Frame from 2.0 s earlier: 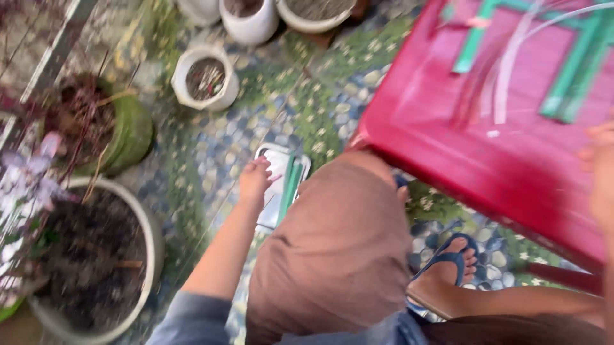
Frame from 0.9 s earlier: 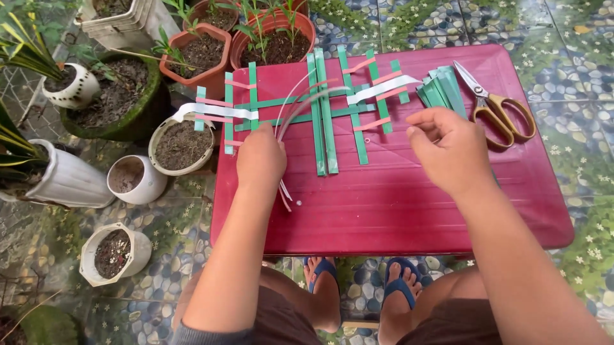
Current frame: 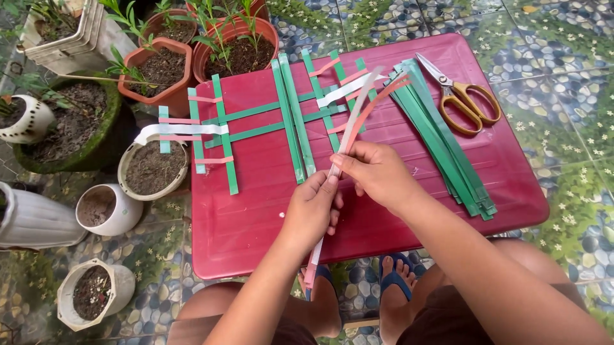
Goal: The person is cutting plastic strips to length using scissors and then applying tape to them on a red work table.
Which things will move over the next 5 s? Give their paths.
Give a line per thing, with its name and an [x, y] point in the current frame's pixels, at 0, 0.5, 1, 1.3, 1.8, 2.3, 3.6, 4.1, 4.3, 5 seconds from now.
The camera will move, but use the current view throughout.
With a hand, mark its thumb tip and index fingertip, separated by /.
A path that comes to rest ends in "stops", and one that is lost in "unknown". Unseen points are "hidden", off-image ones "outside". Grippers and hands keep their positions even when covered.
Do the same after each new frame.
white plastic strips: [337, 167] [335, 167] [335, 167] [336, 167] [339, 164] [340, 163] [343, 153] [374, 124] stops
pink plastic strips: [336, 172] [335, 177] [334, 174] [333, 175] [334, 173] [334, 175] [322, 159] stops
left hand: [331, 178]/[346, 182] [328, 170]/[351, 181] [330, 174]/[350, 179] [330, 175]/[348, 177] [332, 173]/[348, 176] [333, 176]/[348, 178] [331, 174]/[346, 179] [331, 187]/[348, 183] [333, 189]/[347, 185] [338, 196]/[351, 189]
right hand: [335, 158]/[332, 164] [339, 155]/[342, 166] [343, 155]/[340, 159] [343, 152]/[342, 160] [350, 152]/[341, 145] [349, 153]/[343, 152] [339, 150]/[338, 161] [376, 123]/[366, 122] stops

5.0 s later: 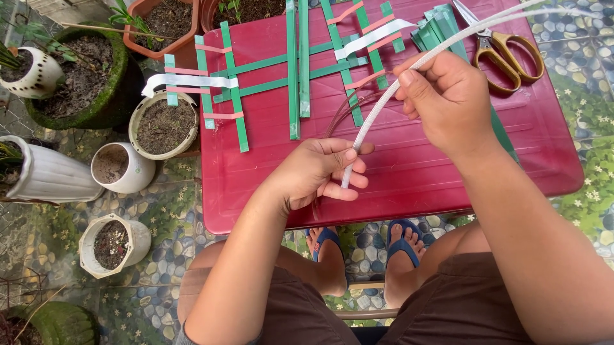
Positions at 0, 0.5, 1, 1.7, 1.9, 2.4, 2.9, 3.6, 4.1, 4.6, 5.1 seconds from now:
white plastic strips: [403, 79] [408, 72] [411, 81] [427, 94] [431, 90] [424, 73] [425, 55] [384, 63] [420, 85] [420, 94] [406, 74]
left hand: [356, 156]/[370, 149] [357, 156]/[373, 149] [360, 167]/[369, 168] [363, 178]/[376, 178] [364, 173]/[376, 174] [363, 165]/[375, 164] [359, 153]/[369, 148] [287, 118]/[296, 109] [321, 125]/[330, 120] [315, 124]/[324, 119] [294, 115]/[299, 108]
right hand: [406, 73]/[397, 71] [404, 74]/[393, 74] [420, 60]/[410, 63] [518, 0]/[484, 8] outside outside/[515, 17] outside/[513, 12] [492, 30]/[469, 27] [387, 104]/[381, 75] [375, 102]/[369, 92] [418, 72]/[411, 59]

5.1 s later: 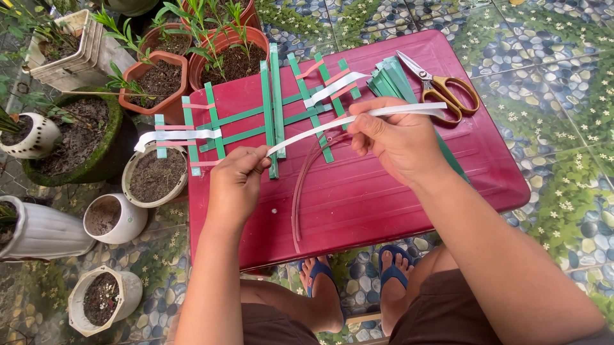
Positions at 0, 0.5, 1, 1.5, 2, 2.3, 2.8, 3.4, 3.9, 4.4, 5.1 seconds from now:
white plastic strips: [353, 119] [343, 113] [326, 142] [290, 175] [258, 188] [250, 206] [300, 146] [276, 156] [257, 142] stops
yellow-handled scissors: [436, 85] [436, 85] [436, 85] [436, 85] [436, 85] [436, 85] [434, 87] [441, 81] [336, 130] [320, 169] [319, 170]
left hand: [267, 158]/[271, 152] [257, 159]/[261, 151] [289, 166]/[280, 127] [299, 176]/[306, 169] [298, 174]/[308, 167] [299, 192]/[312, 200] [282, 158]/[295, 178] [269, 165]/[281, 187] [248, 145]/[275, 165] [248, 151]/[273, 163] [246, 152]/[274, 171]
right hand: [359, 118]/[353, 108] [383, 104]/[374, 94] [337, 142]/[332, 134] [311, 171]/[306, 162] [315, 175]/[311, 170] [306, 193]/[305, 185] [440, 98]/[450, 93] [446, 99]/[442, 100] [322, 167]/[323, 157] [315, 205]/[293, 158] [314, 211]/[309, 178]

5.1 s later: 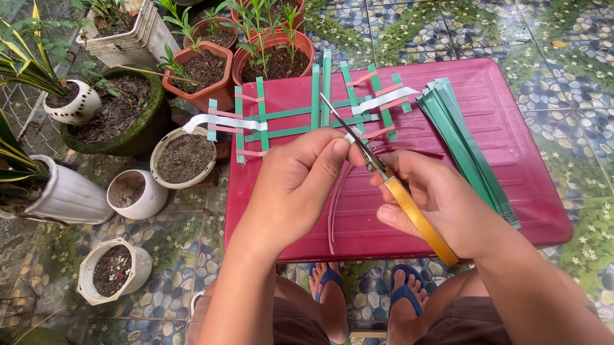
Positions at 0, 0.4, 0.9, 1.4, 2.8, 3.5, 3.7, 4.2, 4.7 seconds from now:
white plastic strips: [349, 139] [365, 146] hidden hidden [329, 273] stops
yellow-handled scissors: [386, 174] [396, 180] [391, 176] [389, 178] [419, 259] [409, 260] stops
left hand: [344, 144]/[360, 167] [353, 158]/[361, 175] [350, 154]/[352, 178] [352, 155]/[353, 180] [392, 231]/[394, 246] [392, 232]/[396, 247] stops
right hand: [378, 213]/[373, 181] [382, 216]/[379, 180] [382, 207]/[372, 178] [382, 208]/[384, 191] [408, 282]/[404, 276] [402, 282]/[398, 285] [402, 282]/[397, 287] [397, 285]/[393, 285] [397, 284]/[396, 284]

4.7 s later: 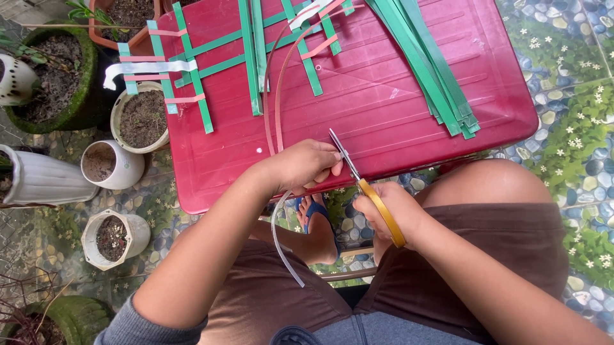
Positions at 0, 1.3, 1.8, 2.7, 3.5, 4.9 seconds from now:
white plastic strips: [278, 206] [271, 206] [267, 181] [242, 161] [257, 166] [252, 192]
yellow-handled scissors: [363, 182] [358, 179] [380, 146] [378, 74] [319, 44] [319, 44]
left hand: [338, 158]/[343, 172] [338, 168]/[341, 183] [310, 112]/[317, 130] [222, 71]/[235, 79] [281, 101]/[307, 96] [262, 109]/[262, 135]
right hand: [356, 205]/[357, 205] [355, 206]/[357, 206] [367, 177]/[373, 173] [377, 88]/[408, 90] [297, 92]/[291, 80] [293, 103]/[285, 88]

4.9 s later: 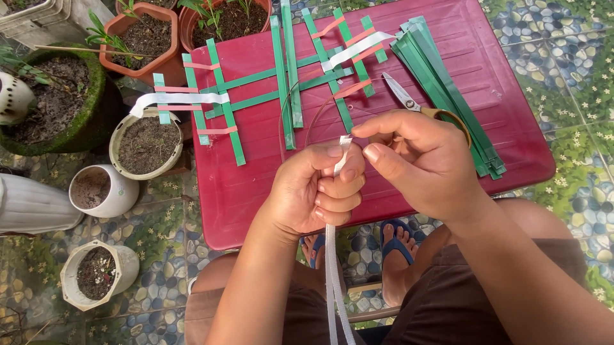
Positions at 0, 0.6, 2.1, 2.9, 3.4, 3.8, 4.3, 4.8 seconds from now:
white plastic strips: [331, 235] [329, 222] [312, 279] [293, 324] [297, 312] [301, 295] [308, 292] [314, 269]
yellow-handled scissors: [422, 113] [418, 117] [405, 116] [387, 136] [407, 117] [416, 186] [417, 192] [419, 191]
left hand: [343, 153]/[342, 177] [366, 148]/[386, 174] [381, 160]/[380, 179] [349, 179]/[357, 190] [370, 156]/[380, 174] [364, 161]/[380, 174] [379, 161]/[394, 179] [386, 167]/[395, 185]
right hand: [371, 147]/[359, 132] [415, 135]/[439, 124] [388, 152]/[393, 138] [366, 163]/[380, 157] [381, 152]/[398, 143] [406, 208]/[410, 198] [411, 220]/[421, 200] [408, 220]/[432, 205]

